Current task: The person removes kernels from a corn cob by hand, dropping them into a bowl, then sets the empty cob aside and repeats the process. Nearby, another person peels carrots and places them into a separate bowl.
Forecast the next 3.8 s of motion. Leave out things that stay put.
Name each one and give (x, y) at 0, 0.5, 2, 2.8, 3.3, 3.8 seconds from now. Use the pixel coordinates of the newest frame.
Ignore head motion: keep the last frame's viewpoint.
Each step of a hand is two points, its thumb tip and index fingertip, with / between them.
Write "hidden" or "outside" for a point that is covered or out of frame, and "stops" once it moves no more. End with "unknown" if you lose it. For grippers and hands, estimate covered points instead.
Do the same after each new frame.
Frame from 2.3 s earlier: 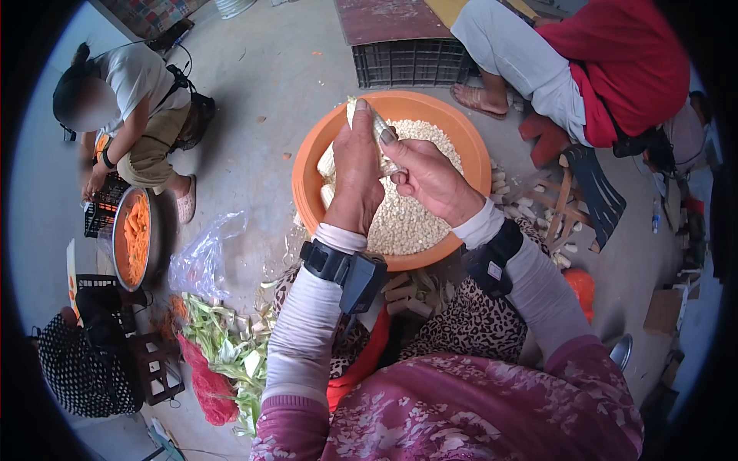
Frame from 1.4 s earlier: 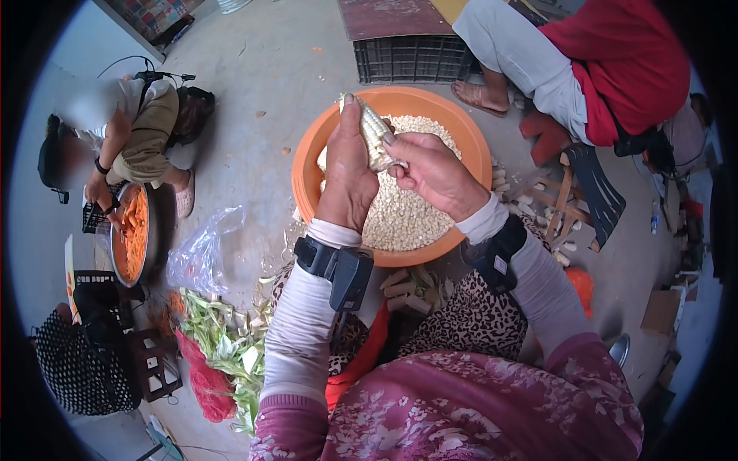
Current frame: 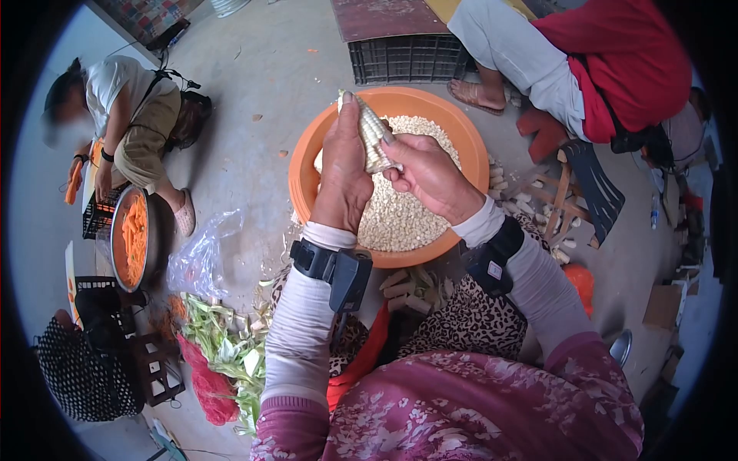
left hand: (344, 98)/(375, 115) (349, 93)/(377, 105) (350, 100)/(373, 109) (357, 99)/(381, 115) (353, 102)/(379, 116) (335, 91)/(377, 100)
right hand: (384, 142)/(378, 155) (389, 135)/(379, 146) (390, 137)/(377, 143) (381, 136)/(377, 155) (385, 143)/(383, 163) (403, 126)/(387, 142)

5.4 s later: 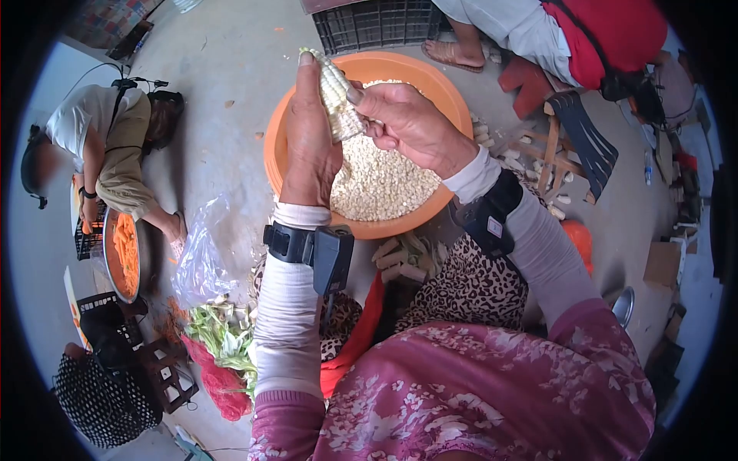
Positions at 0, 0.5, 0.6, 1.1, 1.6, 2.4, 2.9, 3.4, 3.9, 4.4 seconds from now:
white corn cob: (336, 98) (337, 100) (335, 100) (329, 99) (336, 99) (304, 101) (327, 94) (343, 84) (324, 85) (316, 116)
left hand: (306, 60)/(345, 72) (309, 63)/(342, 75) (304, 63)/(340, 76) (296, 62)/(333, 73) (311, 59)/(341, 71) (259, 66)/(300, 67) (258, 68)/(301, 63) (249, 82)/(275, 79) (242, 68)/(292, 65) (261, 68)/(287, 80)
right hand: (356, 96)/(354, 116) (349, 98)/(343, 116) (350, 98)/(343, 115) (363, 100)/(343, 106) (359, 114)/(347, 115) (376, 80)/(362, 80) (359, 109)/(348, 90) (388, 62)/(375, 66) (372, 81)/(358, 78) (348, 104)/(331, 127)

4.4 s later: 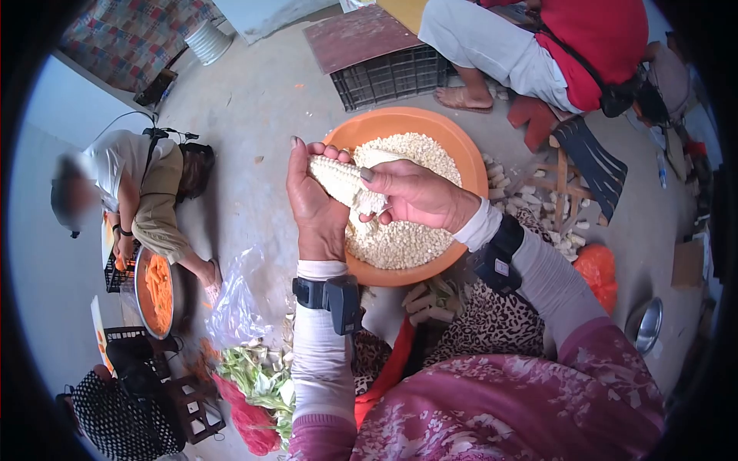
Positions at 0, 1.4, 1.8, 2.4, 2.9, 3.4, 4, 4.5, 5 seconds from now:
right hand: (369, 173)/(357, 192) (361, 178)/(346, 183) (366, 178)/(347, 182) (366, 179)/(347, 180) (370, 159)/(357, 174) (367, 178)/(354, 179) (365, 178)/(356, 179) (362, 190)/(357, 178) (365, 169)/(360, 176)

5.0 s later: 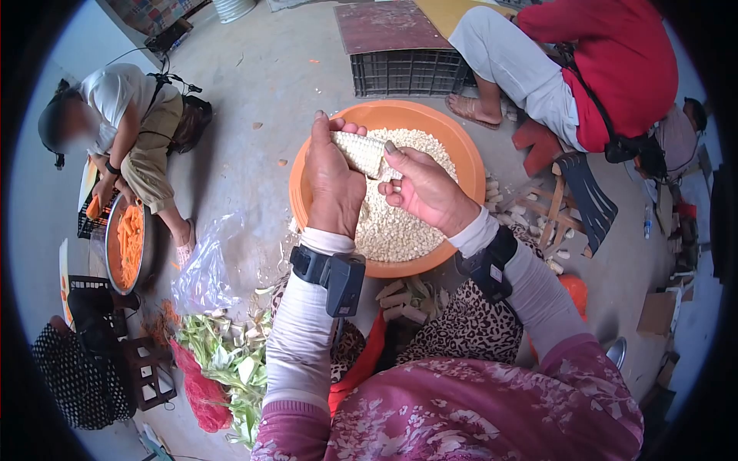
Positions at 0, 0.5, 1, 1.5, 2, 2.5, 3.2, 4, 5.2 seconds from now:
left hand: (320, 116)/(339, 124) (316, 117)/(335, 124) (329, 107)/(344, 110) (338, 102)/(340, 108) (352, 105)/(350, 114) (337, 109)/(343, 116) (340, 110)/(346, 116) (344, 113)/(350, 122) unknown
right hand: (390, 149)/(381, 156) (384, 166)/(375, 151) (392, 159)/(380, 147) (394, 172)/(375, 158) (380, 159)/(375, 165) (377, 167)/(374, 167) (384, 154)/(372, 160) (378, 167)/(371, 166) (383, 156)/(374, 152)

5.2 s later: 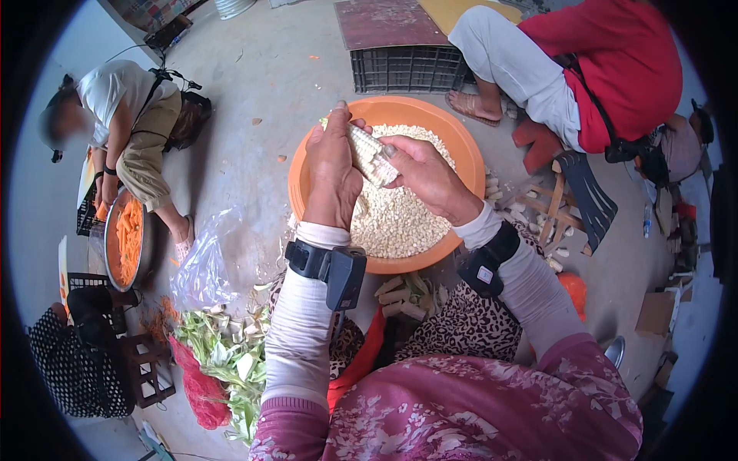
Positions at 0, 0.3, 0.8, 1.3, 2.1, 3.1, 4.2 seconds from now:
right hand: (382, 152)/(373, 147) (371, 165)/(377, 152) (377, 170)/(384, 158) (378, 174)/(380, 158) (380, 168)/(385, 159) (386, 158)/(370, 150) (386, 144)/(378, 151)

